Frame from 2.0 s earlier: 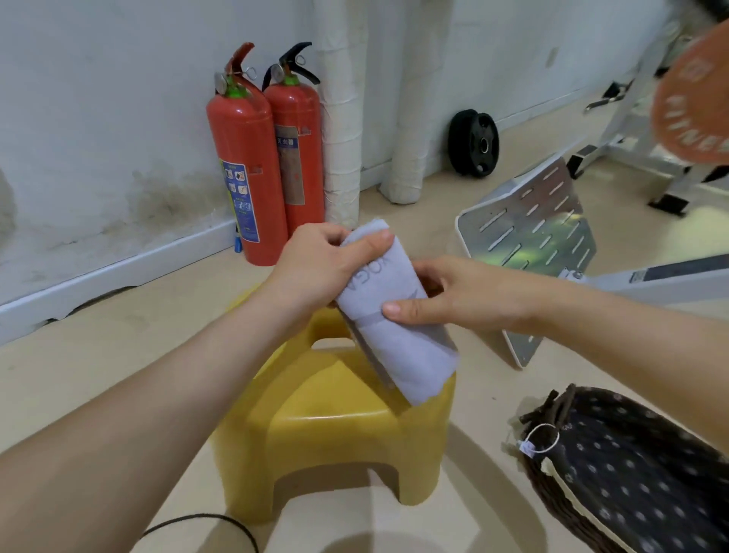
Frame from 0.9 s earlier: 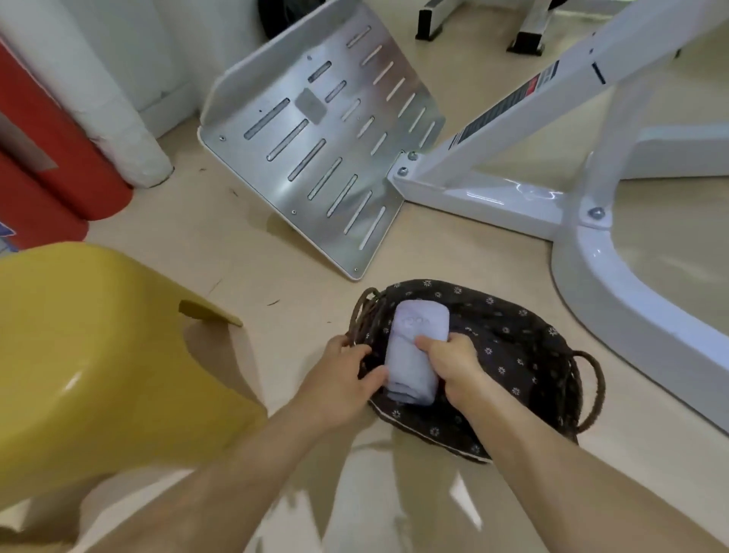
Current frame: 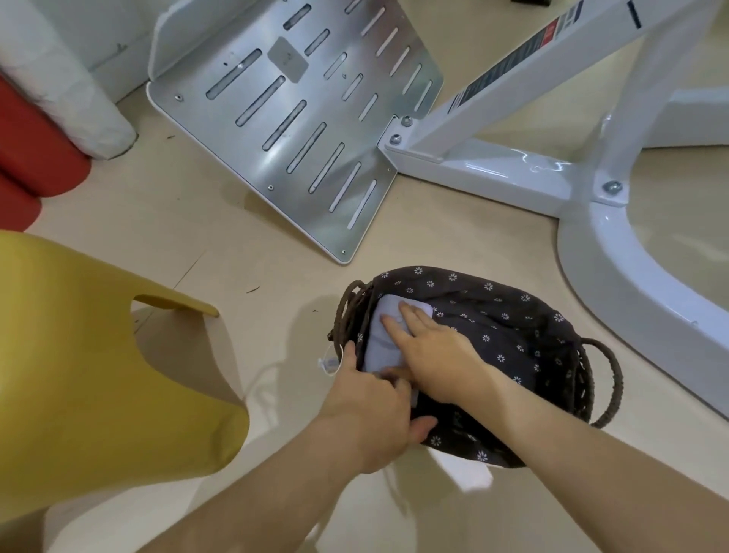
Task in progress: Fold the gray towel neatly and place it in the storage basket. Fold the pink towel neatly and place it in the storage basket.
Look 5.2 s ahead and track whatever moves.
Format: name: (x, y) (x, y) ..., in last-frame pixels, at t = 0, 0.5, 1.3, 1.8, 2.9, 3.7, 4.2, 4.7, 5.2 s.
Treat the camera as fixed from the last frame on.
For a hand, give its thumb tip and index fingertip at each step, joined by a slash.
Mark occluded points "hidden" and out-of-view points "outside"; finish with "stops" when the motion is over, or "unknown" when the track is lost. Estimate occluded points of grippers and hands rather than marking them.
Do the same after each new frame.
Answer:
gray towel: (391, 340) (386, 342) (407, 350) stops
left hand: (428, 409)/(395, 371) (425, 406)/(396, 394) unknown
right hand: (380, 364)/(382, 306) (403, 376)/(385, 314) unknown

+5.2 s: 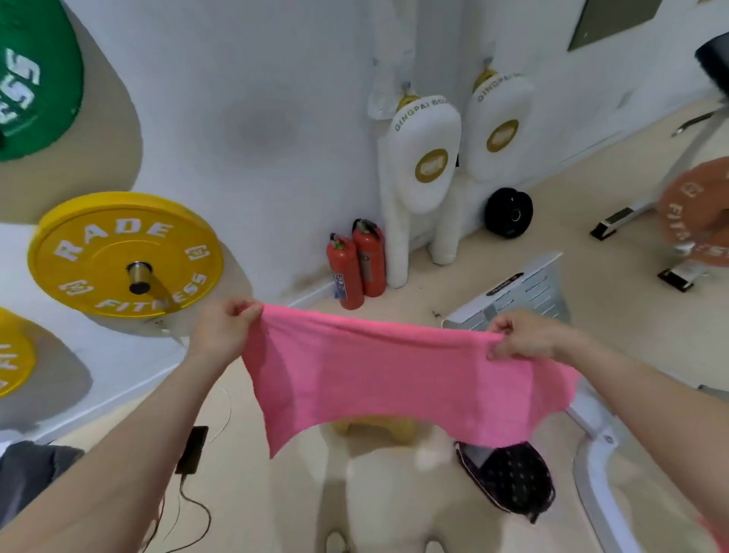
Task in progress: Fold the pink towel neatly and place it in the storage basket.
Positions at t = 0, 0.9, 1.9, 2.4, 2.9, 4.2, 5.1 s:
pink towel: (399, 376) (378, 365) (378, 374) (373, 375) (369, 382) (365, 391) (353, 349)
left hand: (257, 302)/(263, 311) (298, 376)/(301, 372) (319, 379)/(321, 379) (359, 388)/(366, 376) (353, 382)/(356, 374) (355, 379)/(355, 374) (312, 343)/(312, 348)
right hand: (493, 362)/(492, 349) (425, 400)/(425, 400) (428, 404)/(427, 397) (366, 398)/(360, 374) (366, 385)/(363, 373) (353, 381)/(351, 377) (396, 375)/(391, 370)

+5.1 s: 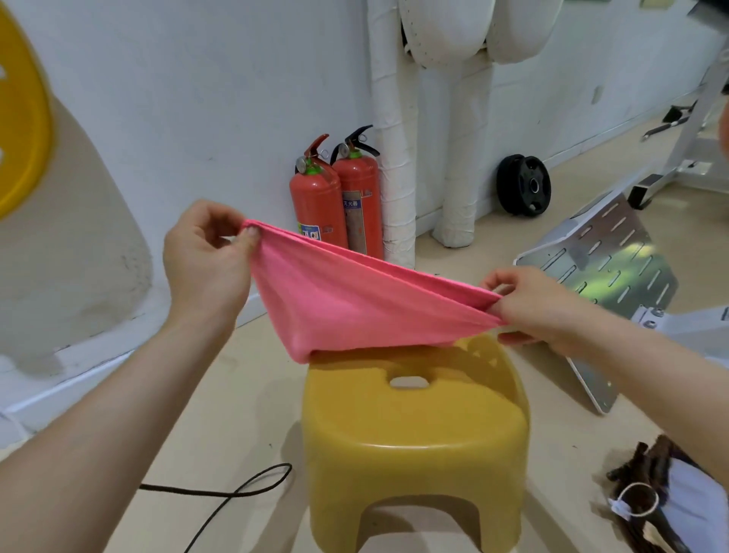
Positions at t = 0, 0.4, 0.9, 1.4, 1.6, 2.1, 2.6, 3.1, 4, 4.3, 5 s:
pink towel: (359, 299) (331, 265) (406, 251) (423, 348) (425, 367) (416, 398) (415, 409) (417, 402) (418, 404) stops
left hand: (250, 229)/(246, 220) (199, 162)/(213, 148) (283, 162)/(290, 149) (324, 376)/(327, 371) (323, 388)/(323, 392) (292, 458)/(298, 448) (286, 508)/(294, 508) (305, 325)/(310, 334) (334, 308)/(335, 304) (331, 306)/(336, 296) (328, 329)/(336, 308)
right hand: (490, 318)/(475, 307) (520, 200)/(487, 188) (543, 145)/(535, 125) (552, 376)/(557, 369) (543, 414)/(549, 407) (551, 462)/(542, 455) (545, 485)/(550, 485) (493, 301)/(501, 314) (475, 300)/(468, 293) (478, 313)/(463, 302) (454, 310)/(457, 311)

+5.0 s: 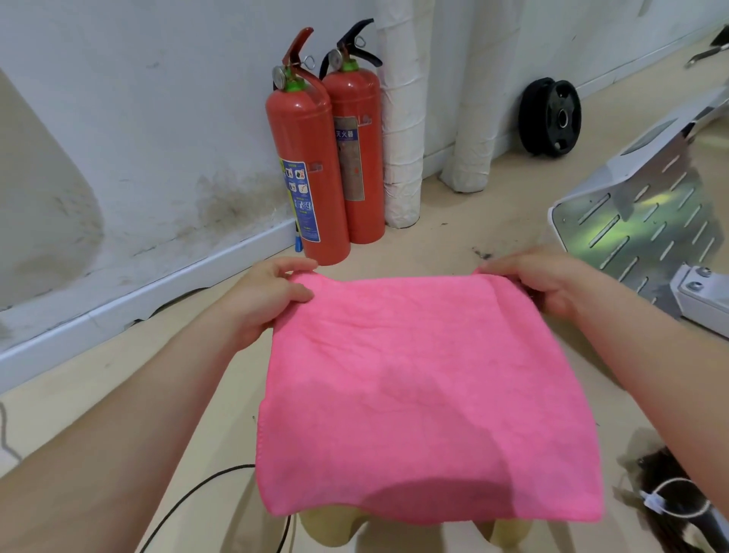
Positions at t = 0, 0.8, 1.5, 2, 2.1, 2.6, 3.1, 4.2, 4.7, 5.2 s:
pink towel: (424, 397) (413, 367) (421, 429) (420, 439) (422, 444) (421, 424) (399, 350) (393, 343) (396, 350) (388, 347)
left hand: (312, 297)/(324, 270) (257, 257)/(266, 236) (248, 442)/(265, 454) (237, 476)/(271, 500) (218, 490)/(263, 511) (307, 373)/(296, 364) (308, 298)/(302, 272) (450, 398)/(456, 361) (425, 412)/(418, 395) (457, 393)/(469, 388)
right hand: (475, 274)/(478, 274) (552, 242)/(536, 228) (599, 486)/(590, 491) (585, 497)/(588, 492) (589, 503)/(587, 492) (547, 366)/(554, 369) (512, 316)/(515, 290) (523, 384)/(529, 387) (529, 403)/(545, 401) (490, 318)/(493, 304)

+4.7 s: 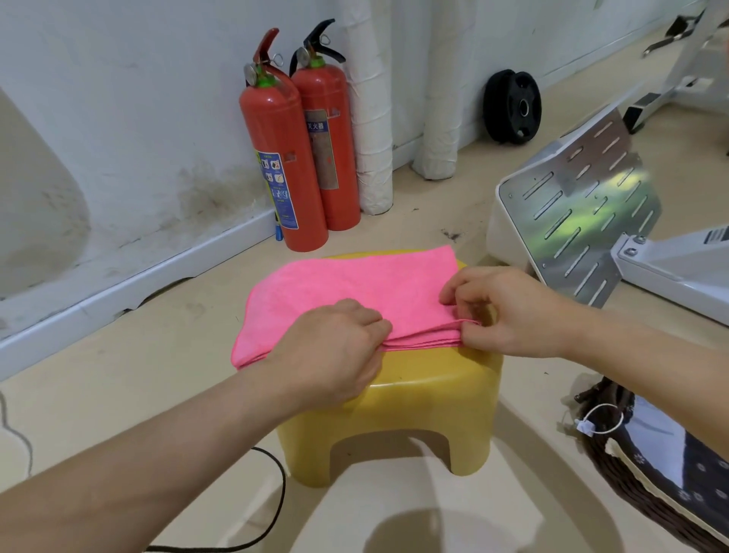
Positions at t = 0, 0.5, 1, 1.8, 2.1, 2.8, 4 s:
pink towel: (355, 299) (352, 302) (418, 333) (412, 320) (409, 336) (399, 316) (401, 318)
left hand: (379, 345)/(377, 338) (407, 331)/(417, 328) (375, 370)/(388, 369) (418, 441)/(438, 395) (448, 410)/(424, 407) (360, 270)/(357, 275) (378, 295)/(365, 277)
right hand: (461, 332)/(474, 330) (437, 275)/(441, 264) (523, 376)/(505, 343) (496, 350)/(491, 343) (466, 455)/(435, 394) (422, 266)/(422, 265) (426, 280)/(420, 248)

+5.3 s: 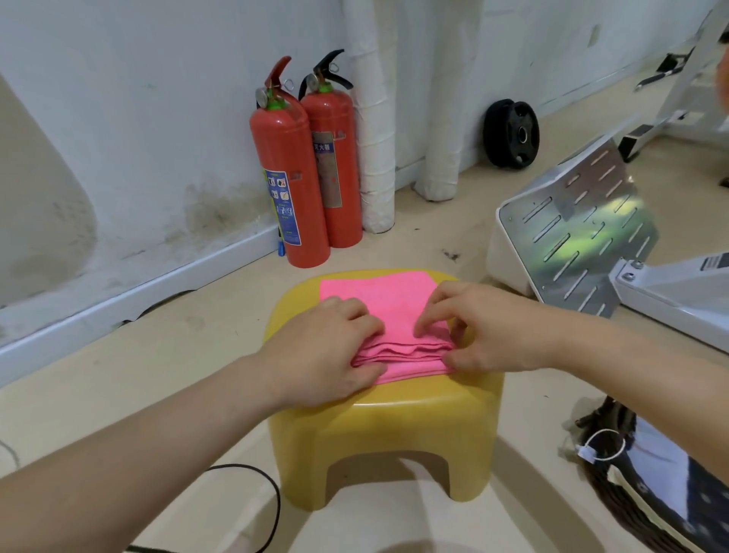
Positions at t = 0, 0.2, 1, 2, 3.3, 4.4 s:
pink towel: (390, 323) (391, 325) (381, 320) (384, 319) (678, 397) (726, 489)
left hand: (388, 364)/(385, 329) (377, 339)/(364, 337) (357, 365)/(378, 331) (362, 294)/(346, 295) (719, 281)/(643, 257) (712, 525)/(724, 477)
right hand: (439, 360)/(408, 334) (437, 360)/(417, 342) (391, 374)/(390, 330) (399, 301)/(406, 291) (675, 318)/(671, 340) outside

